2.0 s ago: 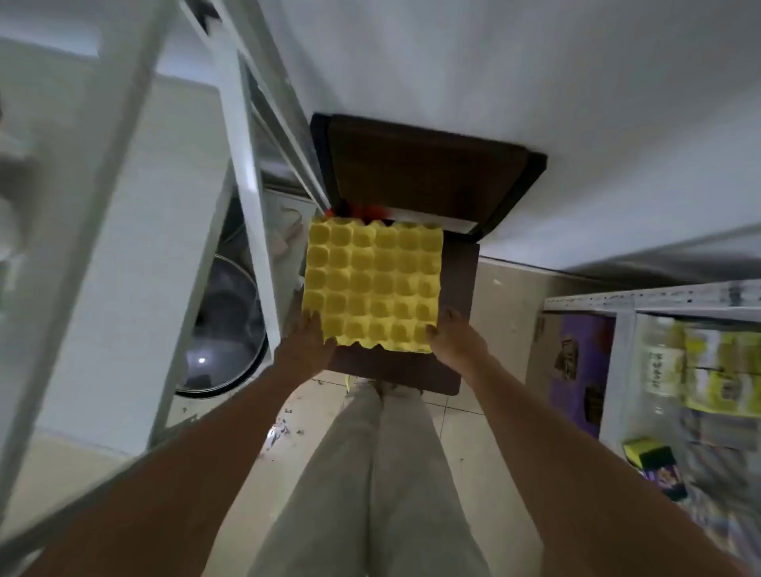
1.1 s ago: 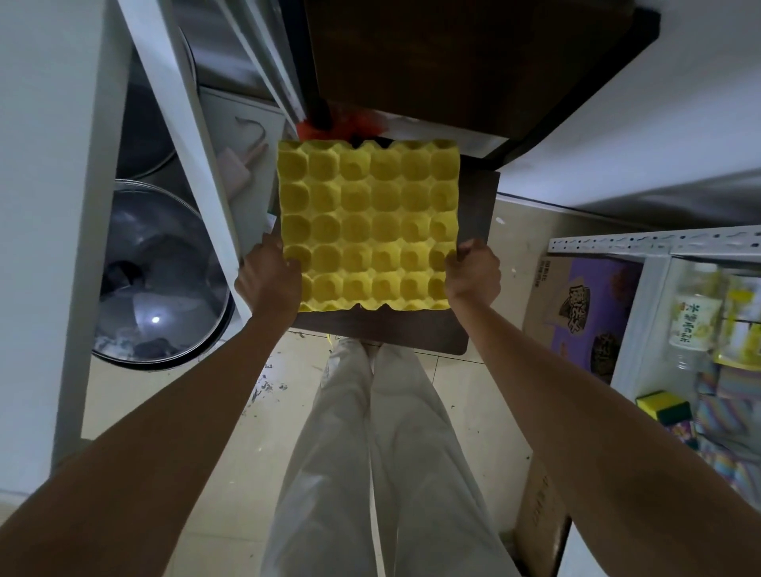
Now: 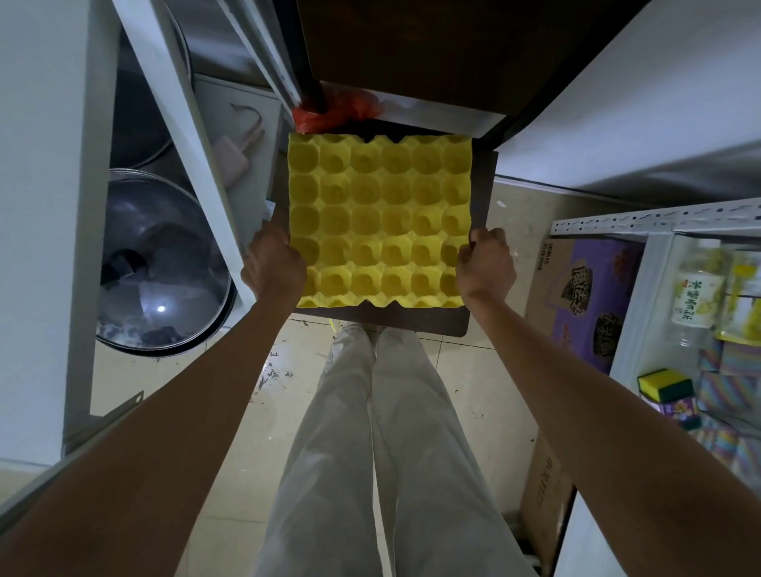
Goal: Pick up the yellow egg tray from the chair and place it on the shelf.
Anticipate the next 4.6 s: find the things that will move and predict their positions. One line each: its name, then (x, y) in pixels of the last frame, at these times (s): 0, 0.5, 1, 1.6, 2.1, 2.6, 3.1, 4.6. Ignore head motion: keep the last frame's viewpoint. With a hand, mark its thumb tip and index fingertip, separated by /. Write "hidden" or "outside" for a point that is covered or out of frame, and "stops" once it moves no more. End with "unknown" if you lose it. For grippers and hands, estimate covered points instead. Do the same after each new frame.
yellow egg tray: (379, 221) (405, 223) outside outside outside outside outside outside
left hand: (277, 252)/(286, 244) (277, 249)/(281, 244) (712, 340)/(668, 297) unknown
right hand: (470, 243)/(470, 244) (512, 262)/(512, 261) outside outside outside outside outside outside

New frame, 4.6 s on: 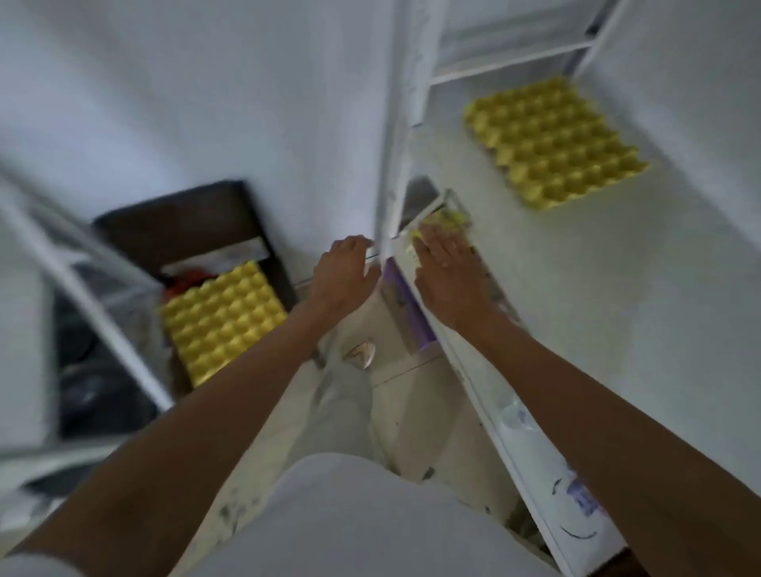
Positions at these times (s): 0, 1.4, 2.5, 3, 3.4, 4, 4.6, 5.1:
yellow egg tray: (226, 321) (226, 321) (220, 306) (287, 286) (387, 331) (560, 330) (694, 239) (685, 230)
left hand: (374, 270)/(368, 249) (181, 340)/(178, 339) (160, 343)/(163, 345) (219, 293)/(224, 292) (304, 294)/(310, 285) (473, 250)/(486, 231) (645, 169)/(633, 168) (638, 156)/(625, 163)
right hand: (424, 272)/(424, 243) (270, 286)/(279, 284) (274, 295)/(278, 292) (340, 317)/(349, 306) (434, 409)/(450, 397) (591, 431)/(612, 413) (725, 312)/(725, 321) (726, 291)/(744, 301)

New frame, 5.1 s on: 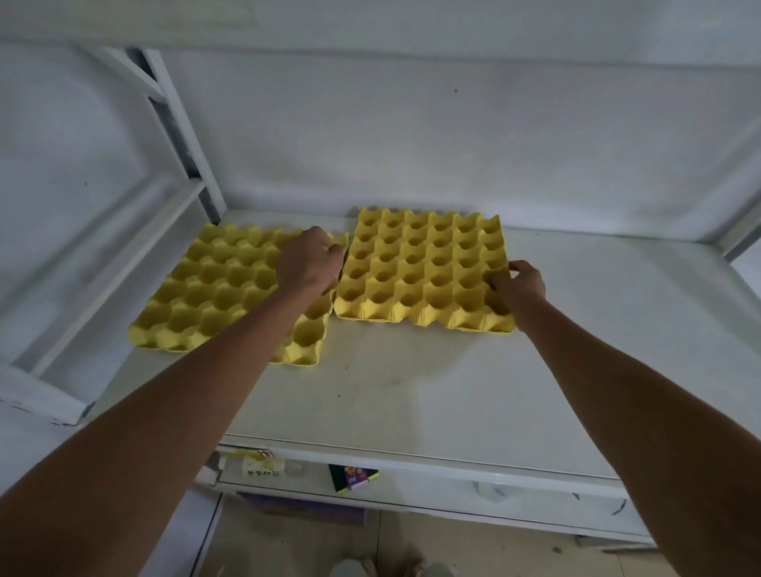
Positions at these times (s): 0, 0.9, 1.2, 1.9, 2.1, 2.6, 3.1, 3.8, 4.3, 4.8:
left hand: (333, 248)/(330, 258) (335, 281)/(323, 260) (278, 445)/(272, 416) outside outside outside outside outside outside outside
right hand: (490, 273)/(503, 266) (473, 271)/(478, 249) (387, 375)/(342, 359) outside outside outside outside outside outside outside

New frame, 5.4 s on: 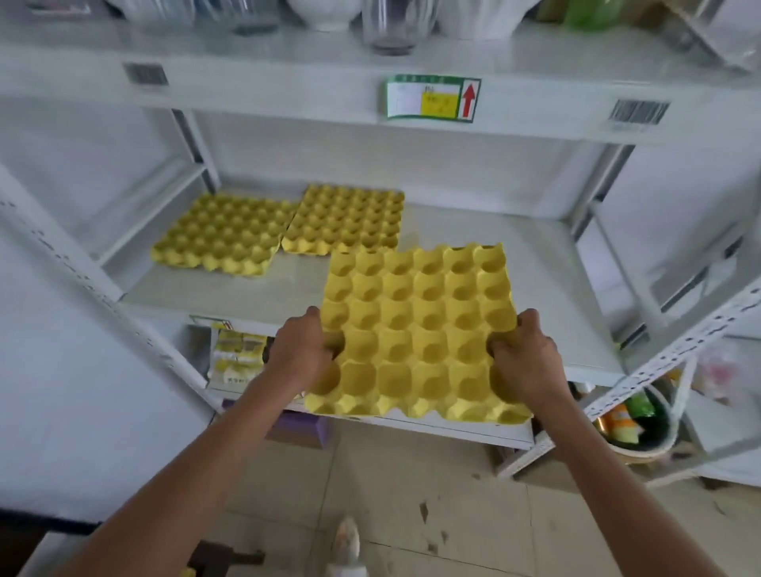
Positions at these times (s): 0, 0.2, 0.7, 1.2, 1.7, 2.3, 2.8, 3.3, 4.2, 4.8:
yellow egg tray: (416, 331) (390, 307) (320, 303) (323, 296) (312, 298) stops
yellow egg tray: outside outside outside outside outside outside outside outside outside (198, 500)
left hand: (331, 344)/(316, 330) (319, 310)/(307, 298) (257, 295)/(252, 281) (253, 295)/(253, 284) (219, 334)/(205, 316) outside outside outside outside outside
right hand: (498, 340)/(515, 329) (458, 318)/(473, 313) (378, 316)/(384, 314) (376, 310)/(384, 295) (321, 308)/(321, 282) outside/(203, 568) outside (134, 570)/(136, 558) (140, 562)/(138, 552) (212, 515)/(212, 487)

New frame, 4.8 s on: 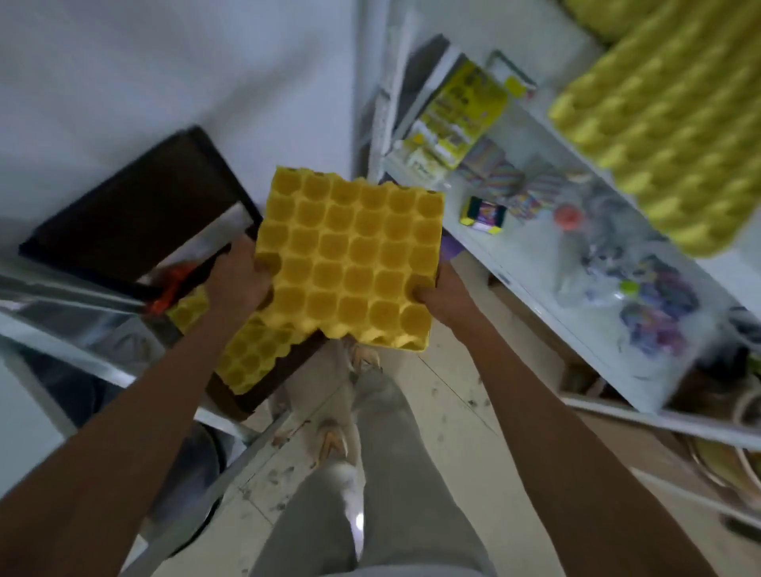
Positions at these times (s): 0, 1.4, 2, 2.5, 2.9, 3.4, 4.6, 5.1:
yellow egg tray: (348, 257) outside outside outside outside stops
yellow egg tray: (244, 345) (244, 345) (244, 345) (244, 345) (244, 345) (244, 345) (244, 345) (249, 310)
left hand: (258, 262)/(248, 251) outside outside outside outside (631, 248)/(574, 215) (237, 364)/(224, 370) (219, 369)/(210, 370)
right hand: (417, 292)/(418, 267) outside outside outside outside (746, 201)/(727, 166) (315, 284)/(317, 281) (298, 297)/(303, 288)

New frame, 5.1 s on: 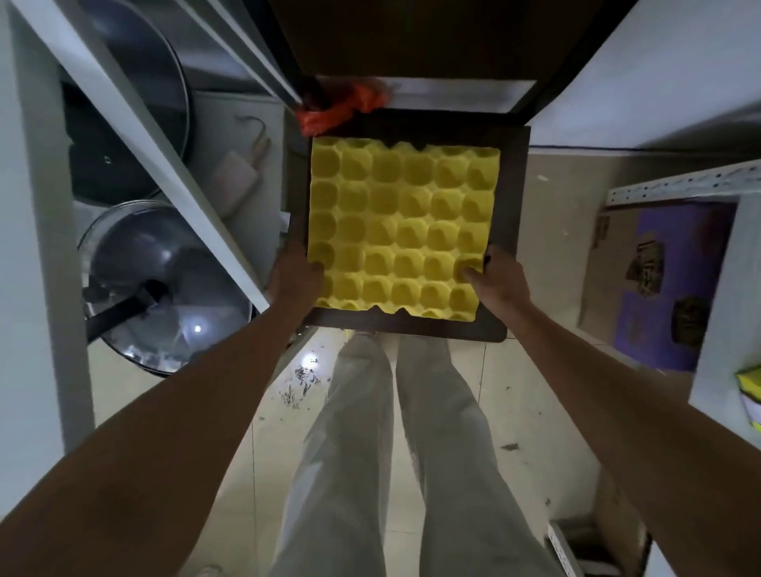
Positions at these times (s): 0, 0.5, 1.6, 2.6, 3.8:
yellow egg tray: (400, 230) (398, 227) outside outside outside
left hand: (313, 265)/(304, 250) (323, 252)/(303, 240) outside outside outside
right hand: (462, 270)/(477, 261) (464, 270)/(473, 265) outside outside outside

